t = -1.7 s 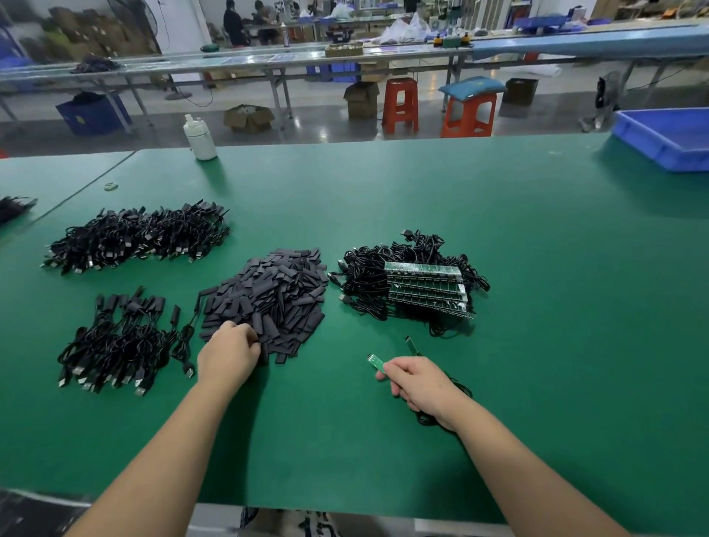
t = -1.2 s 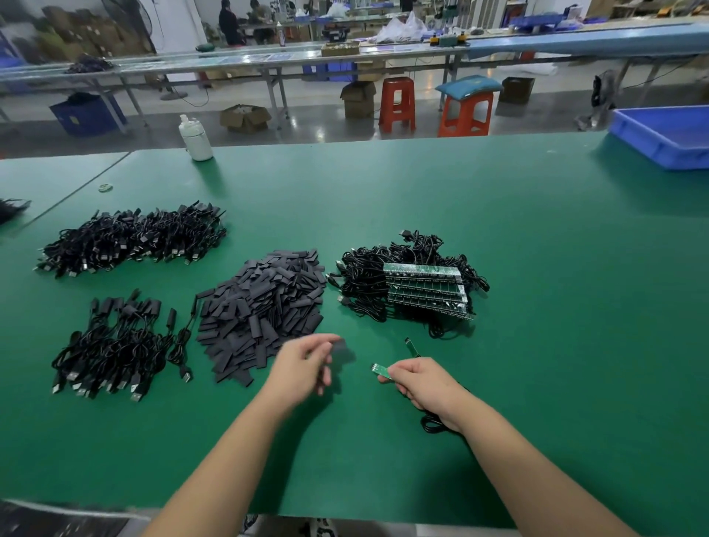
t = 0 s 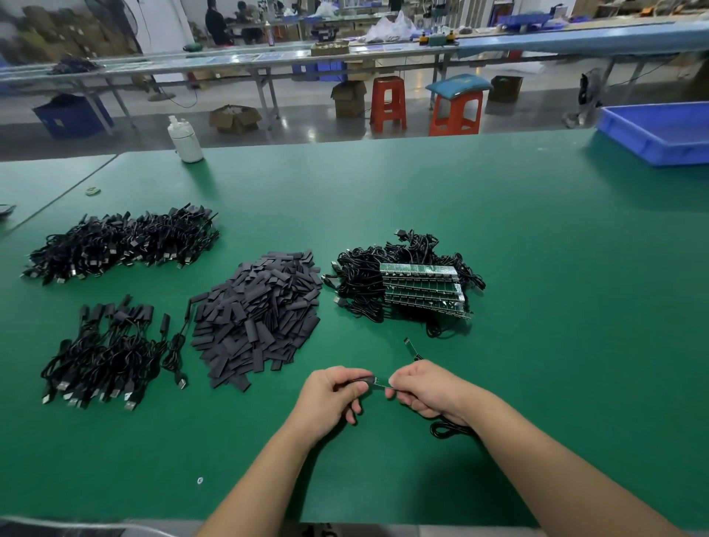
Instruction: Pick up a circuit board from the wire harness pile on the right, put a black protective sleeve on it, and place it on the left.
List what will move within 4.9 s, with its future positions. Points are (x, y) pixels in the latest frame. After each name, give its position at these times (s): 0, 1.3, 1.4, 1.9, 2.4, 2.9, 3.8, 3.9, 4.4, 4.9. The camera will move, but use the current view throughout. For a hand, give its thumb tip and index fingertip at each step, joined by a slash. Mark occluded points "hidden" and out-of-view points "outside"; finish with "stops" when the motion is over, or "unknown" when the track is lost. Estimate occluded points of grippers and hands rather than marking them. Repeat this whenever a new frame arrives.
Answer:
black USB cable with small green circuit board: (443, 427) (444, 427) (445, 427) (441, 423) (442, 424) (439, 424) (382, 402) (375, 407) (295, 398) (171, 389)
flat black protective sleeve: (363, 382) (378, 387) (381, 389) (378, 389) (383, 390) (385, 390) (370, 307) (377, 305) (252, 316) (158, 324)
left hand: (363, 384)/(372, 377) (380, 389)/(389, 388) (381, 389)/(389, 389) (379, 387)/(383, 379) (381, 389)/(385, 387) (370, 391)/(382, 369) (377, 366)/(391, 372) (373, 363)/(390, 371) (308, 364)/(306, 352) (178, 345)/(164, 350)
right hand: (391, 384)/(387, 398) (386, 383)/(387, 403) (385, 381)/(391, 403) (385, 388)/(382, 402) (383, 385)/(380, 404) (384, 382)/(378, 399) (358, 328)/(366, 323) (361, 324)/(370, 320) (365, 359)/(372, 343) (395, 385)/(401, 360)

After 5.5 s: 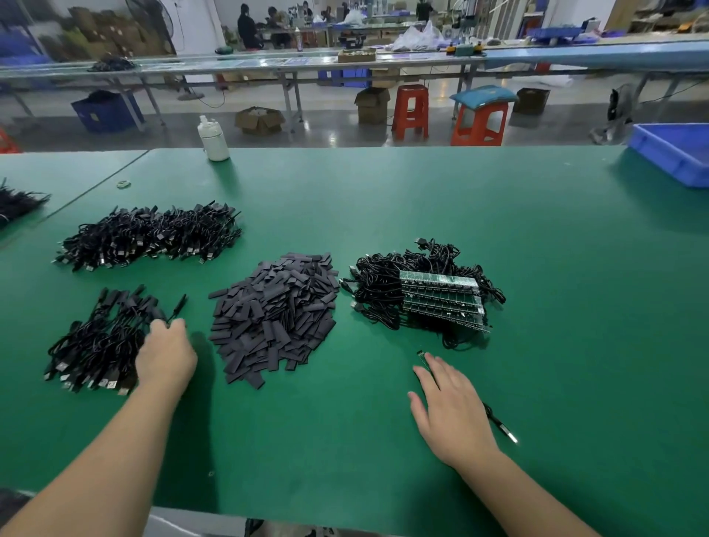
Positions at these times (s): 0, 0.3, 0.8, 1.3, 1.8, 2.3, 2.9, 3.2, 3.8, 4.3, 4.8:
black USB cable with small green circuit board: (489, 412) (439, 384) (440, 390) (433, 406) (436, 408) (442, 412) (447, 413) (448, 413) (448, 414) (449, 414) (450, 421)
flat black protective sleeve: hidden hidden hidden hidden (273, 352) (354, 360) (393, 378) (393, 374) (394, 372) (395, 377) (401, 388)
left hand: (183, 348)/(177, 336) (261, 326)/(264, 320) (411, 375)/(413, 376) (359, 350)/(362, 350) (275, 363)/(270, 347) (357, 364)/(364, 352) (389, 381)/(398, 373) (393, 378)/(402, 370) (389, 375)/(399, 367) (394, 378)/(398, 366) (401, 391)/(406, 379)
right hand: (411, 393)/(417, 368) (431, 395)/(443, 372) (427, 387)/(425, 375) (416, 383)/(412, 390) (414, 383)/(406, 385) (416, 377)/(416, 397) (419, 374)/(421, 397) (418, 376)/(419, 393) (420, 374)/(422, 397) (419, 375)/(427, 398) (415, 380)/(412, 401)

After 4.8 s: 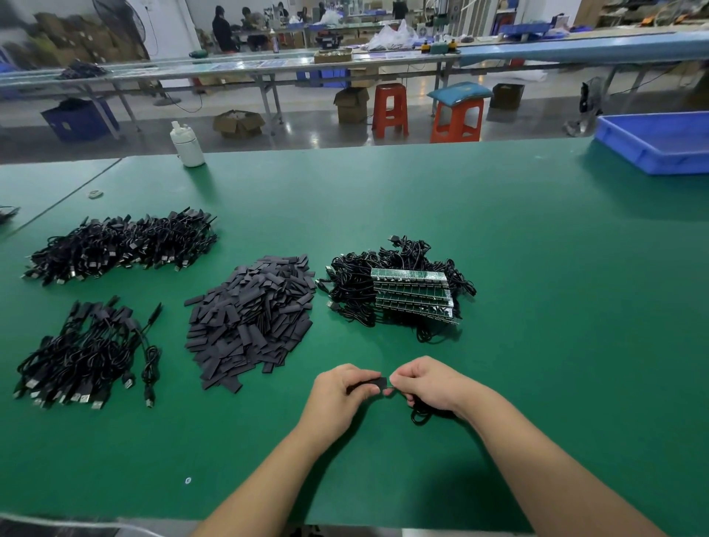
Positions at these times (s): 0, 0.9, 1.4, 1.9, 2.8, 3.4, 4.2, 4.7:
black USB cable with small green circuit board: (422, 412) (426, 410) (424, 415) hidden hidden (441, 426) (387, 375) (363, 382)
flat black protective sleeve: (376, 383) (377, 384) (381, 389) (378, 389) (379, 379) (379, 376) (390, 320) (381, 334)
left hand: (376, 386)/(380, 374) (378, 387)/(382, 377) (383, 388)/(386, 384) (381, 391)/(386, 381) (376, 380)/(377, 375) (366, 382)/(380, 366) (385, 393)/(389, 370) (356, 391)/(359, 376)
right hand: (389, 374)/(386, 395) (388, 378)/(384, 392) (389, 383)/(390, 405) (385, 383)/(387, 407) (384, 375)/(392, 391) (382, 377)/(384, 392) (382, 337)/(376, 336) (388, 348)/(384, 353)

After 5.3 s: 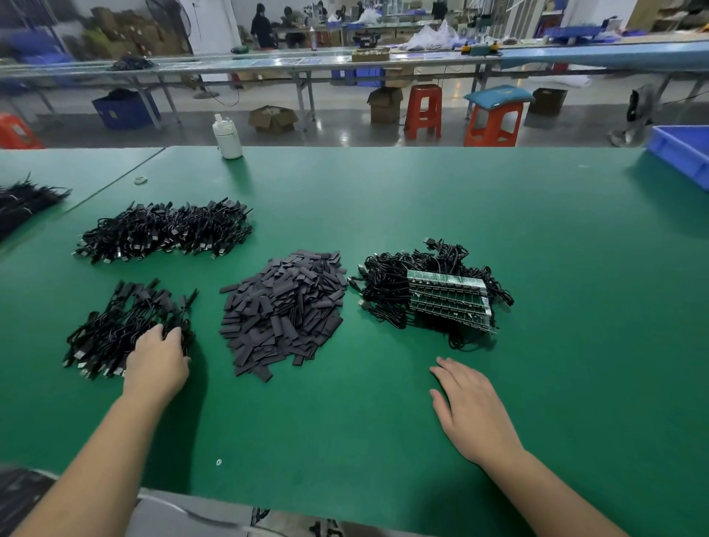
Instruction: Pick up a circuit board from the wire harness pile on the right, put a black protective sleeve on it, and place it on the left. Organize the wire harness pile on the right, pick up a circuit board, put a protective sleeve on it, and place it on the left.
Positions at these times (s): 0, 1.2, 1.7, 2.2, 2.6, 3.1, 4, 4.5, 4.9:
green circuit board strip with attached black cables: (445, 279) (445, 279) (444, 280) (453, 257) (465, 156) (517, 60) (506, 44) (502, 229) (489, 290)
left hand: (185, 360)/(171, 333) (360, 362)/(351, 336) (362, 366)/(353, 343) (365, 363)/(353, 335) (365, 362)/(352, 332) (365, 362)/(351, 334) (378, 215)/(389, 201) (439, 244)/(448, 244) (439, 277)/(439, 275)
right hand: (432, 390)/(432, 366) (435, 309)/(434, 307) (420, 283)/(424, 263) (448, 251)/(444, 256) (474, 163)/(462, 150) (524, 83)/(509, 57) (495, 71)/(485, 83) (506, 246)/(471, 234) (464, 272)/(473, 285)

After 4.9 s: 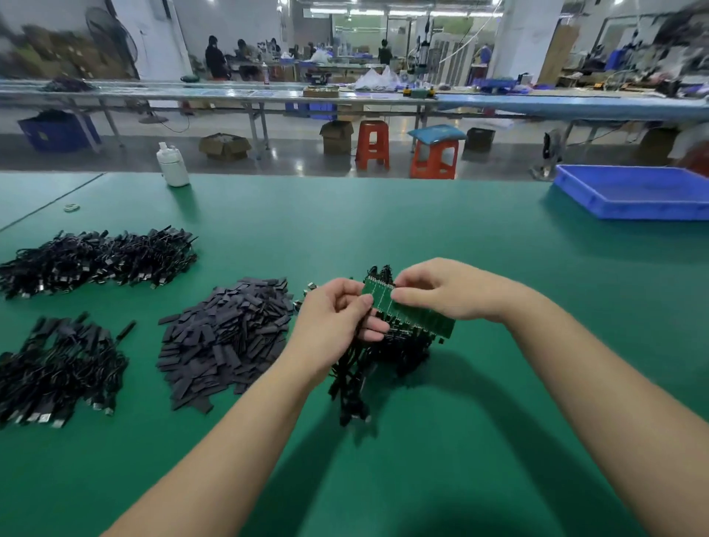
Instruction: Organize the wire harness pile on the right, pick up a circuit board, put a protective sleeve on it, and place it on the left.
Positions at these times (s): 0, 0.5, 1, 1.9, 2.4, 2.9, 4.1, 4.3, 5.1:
green circuit board strip with attached black cables: (408, 308) (413, 332) (396, 330) (397, 322) (402, 316) stops
black USB cable with small green circuit board: hidden hidden hidden (351, 357) (352, 378) (356, 433) (354, 438) (355, 430) (362, 438)
left hand: (367, 299)/(368, 297) (375, 326)/(366, 325) (368, 314)/(360, 319) (346, 309)/(338, 316) (324, 304)/(315, 317) (268, 361)/(264, 355) (294, 388)/(297, 375) (297, 386)/(303, 377) (296, 388)/(302, 379)
right hand: (387, 294)/(396, 304) (370, 313)/(388, 324) (369, 302)/(371, 310) (369, 300)/(374, 302) (324, 311)/(311, 326) (330, 373)/(322, 390) (315, 389)/(307, 384) (316, 374)/(312, 388) (324, 385)/(316, 384)

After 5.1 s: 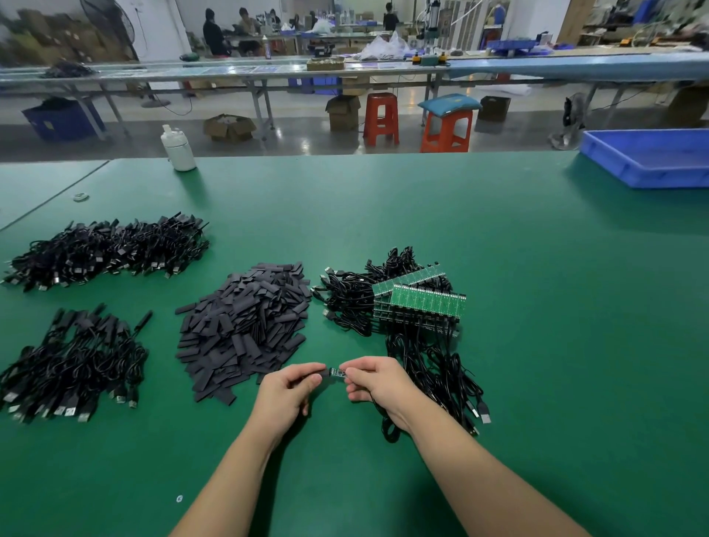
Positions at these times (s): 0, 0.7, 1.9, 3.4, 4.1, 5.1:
black USB cable with small green circuit board: (390, 427) (391, 428) (393, 428) (388, 426) (397, 431) (324, 399)
flat black protective sleeve: (325, 374) (327, 378) (336, 387) (334, 382) (340, 376) (335, 327)
left hand: (319, 378)/(324, 368) (324, 383)/(330, 371) (332, 392)/(337, 380) (334, 386)/(330, 362) (331, 390)/(333, 369) (340, 392)/(344, 408)
right hand: (347, 374)/(340, 372) (350, 375)/(342, 375) (346, 385)/(340, 378) (345, 383)/(345, 377) (350, 384)/(344, 380) (330, 341)/(331, 340)

